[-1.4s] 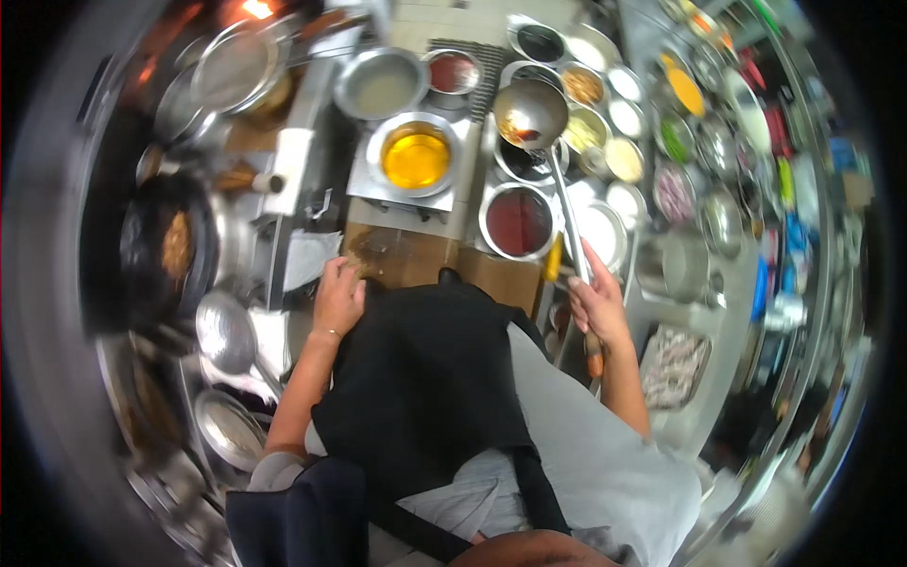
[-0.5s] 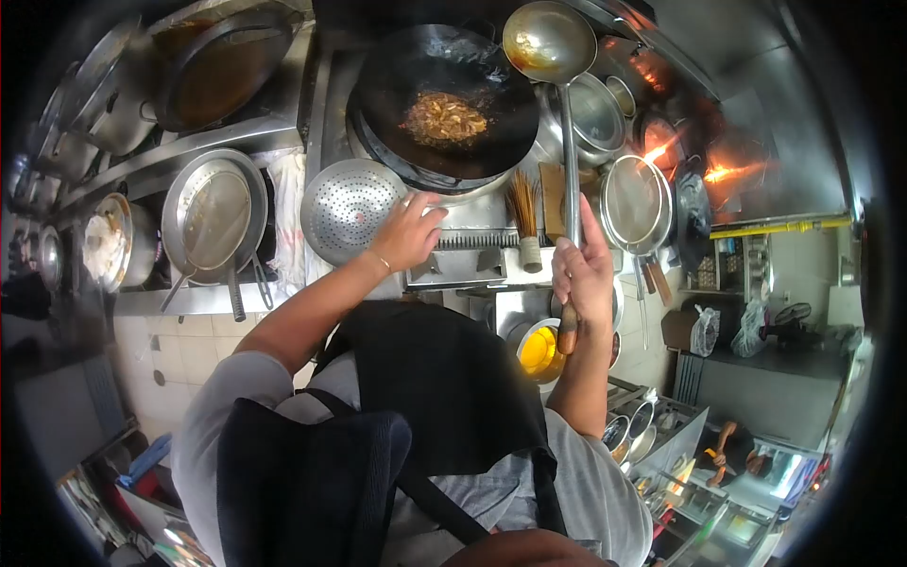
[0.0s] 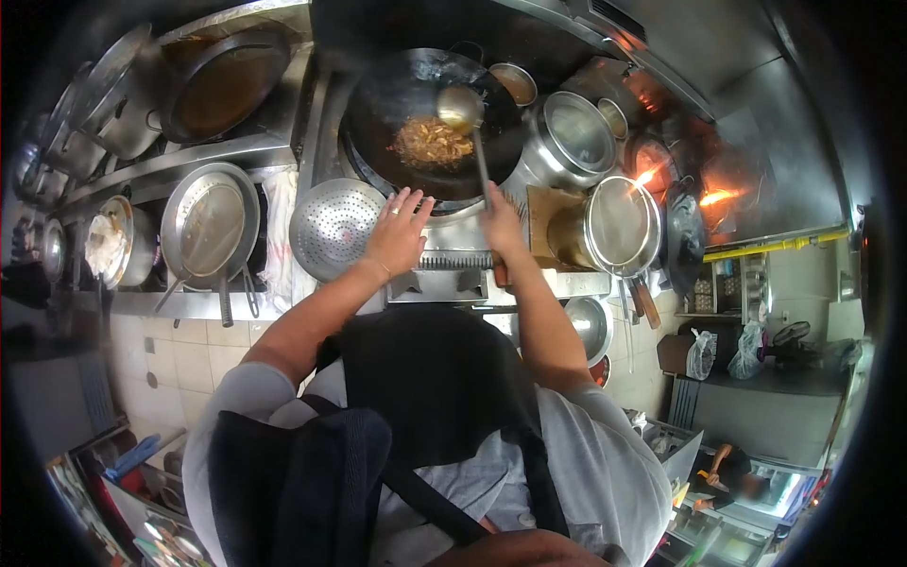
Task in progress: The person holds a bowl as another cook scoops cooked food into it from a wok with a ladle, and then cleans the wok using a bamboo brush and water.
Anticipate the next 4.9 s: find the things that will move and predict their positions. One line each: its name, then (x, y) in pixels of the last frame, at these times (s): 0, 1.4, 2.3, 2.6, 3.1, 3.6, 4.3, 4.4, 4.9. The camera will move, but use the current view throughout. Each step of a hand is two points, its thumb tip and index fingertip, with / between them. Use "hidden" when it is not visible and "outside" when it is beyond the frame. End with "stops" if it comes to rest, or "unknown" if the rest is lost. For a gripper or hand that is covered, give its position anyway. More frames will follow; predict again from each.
long metal ladle with wooden handle: (479, 147) (478, 174) (483, 145) (472, 136) (450, 180) (468, 184) (468, 184) (469, 173) (495, 151)
large black wok: (434, 125) (425, 161) (434, 126) stops
translucent squeeze bottle: hidden hidden hidden hidden outside outside outside outside (362, 179)
left hand: (423, 235)/(430, 200) (432, 267)/(418, 264) (424, 252)/(424, 227) (367, 340)/(364, 318) (284, 525)/(278, 537) outside outside outside (367, 201)/(347, 169)
right hand: (487, 216)/(493, 184) (528, 275)/(528, 237) (511, 239)/(514, 205) (519, 213)/(509, 181) (471, 275)/(452, 256) (355, 400)/(312, 410) (460, 289)/(446, 261) (489, 243)/(497, 200) (520, 238)/(523, 203)

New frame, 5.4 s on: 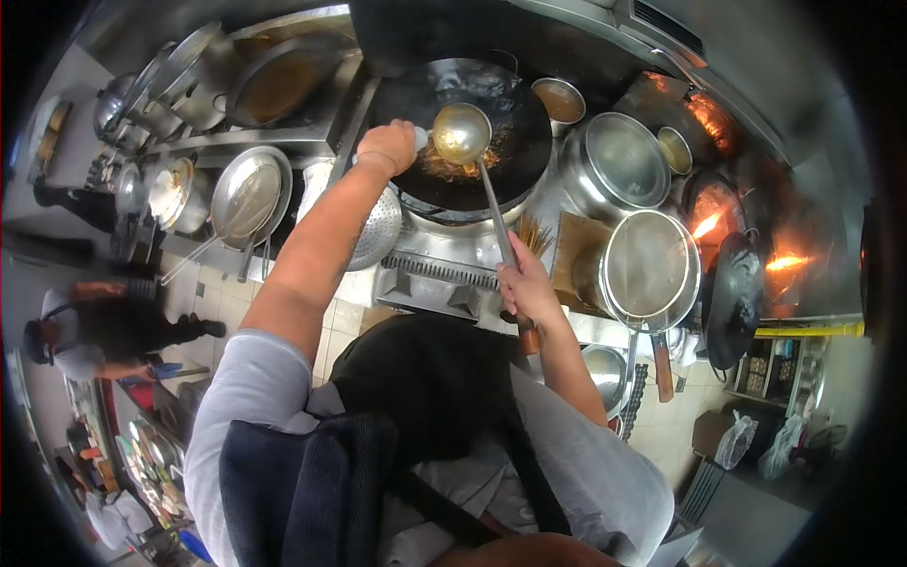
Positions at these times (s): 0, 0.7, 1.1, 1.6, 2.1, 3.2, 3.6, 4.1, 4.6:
long metal ladle with wooden handle: (485, 177) (474, 167) (455, 177) (465, 195) (478, 165) (463, 204) (495, 191) (474, 162) (510, 174)
large black wok: (462, 136) (462, 136) (462, 136) (462, 136) (462, 136) (442, 142) (434, 144) (394, 133) (394, 133)
translucent squeeze bottle: (405, 140) (198, 397) (173, 509) hidden hidden hidden hidden hidden hidden
left hand: (409, 148)/(403, 134) (204, 391)/(188, 390) (173, 498)/(172, 510) (161, 475)/(158, 487) (366, 293)/(371, 262) (423, 236)/(415, 236) (425, 227)/(421, 222) (149, 441)/(131, 443) (238, 307)/(265, 285)
right hand: (499, 271)/(508, 233) (482, 249)/(486, 212) (453, 245)/(469, 210) (470, 280)/(486, 245) (507, 234)/(507, 197) (493, 304)/(491, 260) (500, 319)/(515, 275) (496, 285)/(505, 241) (515, 261)/(525, 228)

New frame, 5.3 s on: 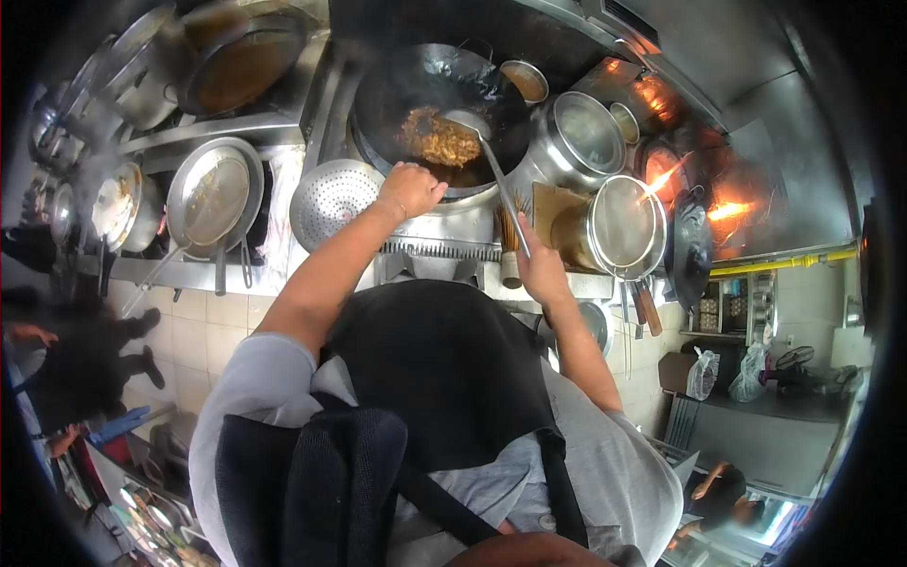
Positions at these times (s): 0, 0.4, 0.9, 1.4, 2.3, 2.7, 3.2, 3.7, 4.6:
long metal ladle with wooden handle: (493, 163) (477, 174) (525, 150) (504, 129) (482, 131) (523, 141) (501, 136) (460, 156) (491, 155)
left hand: (443, 191)/(428, 192) (440, 206)/(428, 205) (436, 199)/(426, 197) (263, 520)/(459, 460) (429, 228)/(428, 205) (405, 230)/(404, 214) (396, 242)/(396, 230) (390, 249)/(388, 237) (425, 153)/(444, 117)
right hand: (523, 258)/(524, 218) (521, 267)/(515, 225) (539, 241)/(547, 206) (524, 223)/(527, 192) (497, 195)/(501, 169) (538, 218)/(543, 185) (519, 220)/(525, 188) (499, 227)/(496, 191) (519, 261)/(519, 224)

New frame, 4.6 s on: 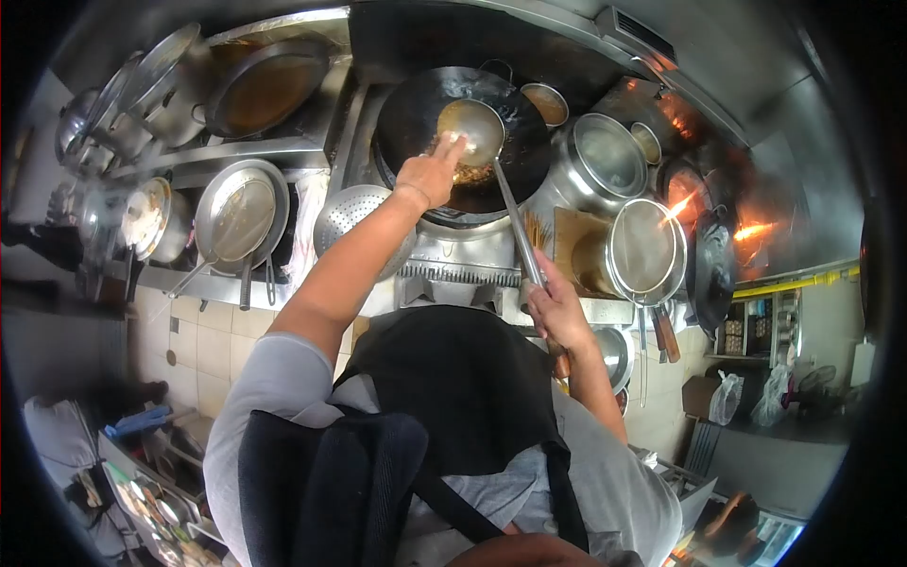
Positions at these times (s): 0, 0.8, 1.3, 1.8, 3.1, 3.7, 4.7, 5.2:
long metal ladle with wooden handle: (503, 184) (517, 165) (524, 175) (504, 170) hidden hidden (486, 187) (496, 180)
small white bowl: hidden hidden hidden hidden outside outside (352, 282) (349, 276)
left hand: (441, 182)/(460, 145) (193, 441)/(315, 416) (383, 242)/(411, 153) (445, 220)/(447, 219) (530, 477)/(551, 480) (452, 556)/(470, 557) (352, 258)/(372, 260) (321, 262)/(343, 256)
right hand: (529, 290)/(532, 253) (525, 225)/(528, 200) (535, 252)/(540, 220) (534, 247)/(528, 213) outside (423, 562)/(430, 560) (509, 286)/(535, 250) (519, 270)/(524, 230)

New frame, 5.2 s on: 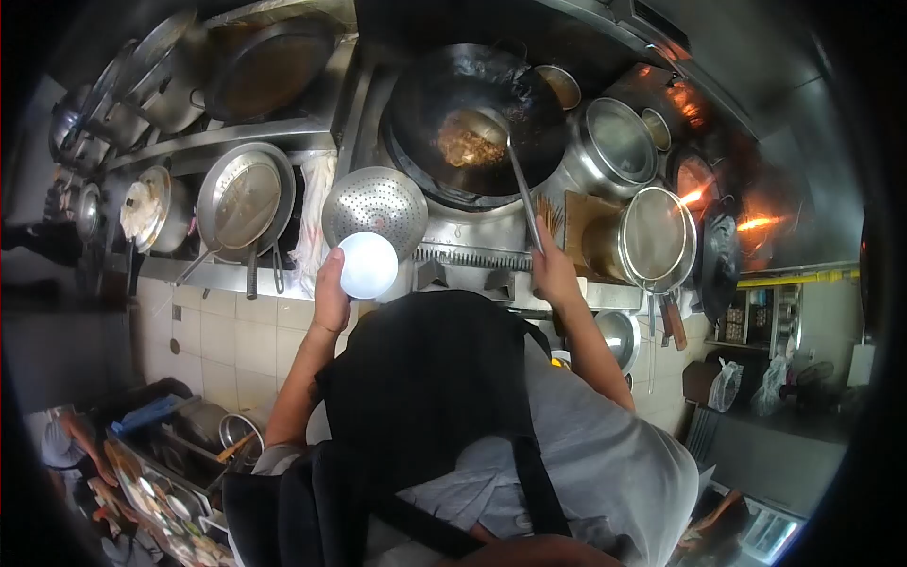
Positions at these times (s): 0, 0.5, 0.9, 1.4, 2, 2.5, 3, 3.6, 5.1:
long metal ladle with wooden handle: (514, 164) (529, 162) (529, 142) (548, 154) (522, 172) (515, 179) (515, 177) (503, 149) (494, 175)
small white bowl: (366, 265) (394, 256) (388, 265) (377, 263) (381, 258) (382, 261) (383, 263) (389, 263) (359, 255)
left hand: (334, 250)/(357, 243) (365, 240)/(384, 229) (359, 252)/(380, 245) (347, 249)/(368, 244) (352, 243)/(374, 239) (353, 245)/(375, 242) (353, 248)/(376, 244) (360, 248)/(381, 243) (328, 245)/(353, 240)
right hand: (536, 256)/(542, 217) (548, 247)/(553, 214) (536, 199)/(538, 178) (557, 223)/(564, 194) (554, 258)/(555, 222) (549, 261)/(549, 225) (551, 258)/(549, 222) (529, 209)/(528, 178) (527, 225)/(518, 204)

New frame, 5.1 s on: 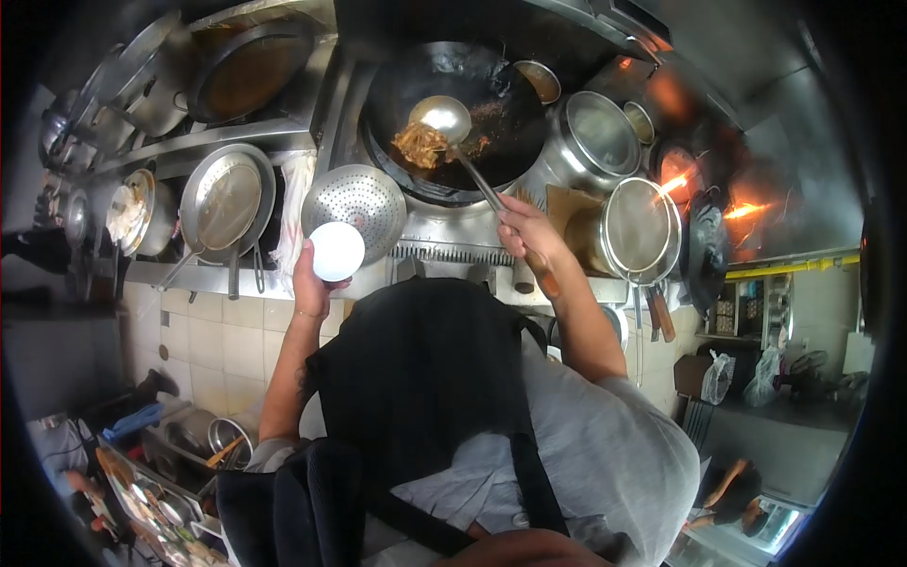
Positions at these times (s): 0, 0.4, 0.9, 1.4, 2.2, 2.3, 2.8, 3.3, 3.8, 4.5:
long metal ladle with wooden handle: (469, 167) (480, 164) (481, 139) (427, 140) (489, 143) (512, 151) (496, 152) (508, 146) (457, 172) (487, 156)
small white bowl: (336, 251) (328, 240) (384, 155) (376, 132) (368, 147) (360, 160) (326, 206) (319, 212) (321, 215) (338, 193)
left hand: (304, 241)/(329, 236) (297, 234)/(323, 226) (358, 153)/(365, 144) (347, 131)/(359, 121) (342, 151)/(353, 141) (334, 163)/(346, 154) (301, 211)/(317, 199) (293, 221)/(310, 206) (293, 222)/(310, 208) (312, 194)/(326, 183)
right hand: (504, 216)/(494, 196) (507, 215)/(500, 198) (529, 240)/(523, 196) (493, 263)/(488, 208) (523, 237)/(523, 206) (529, 217)/(536, 190) (542, 231)/(532, 196) (536, 224)/(533, 189) (487, 223)/(484, 201) (515, 224)/(511, 196)

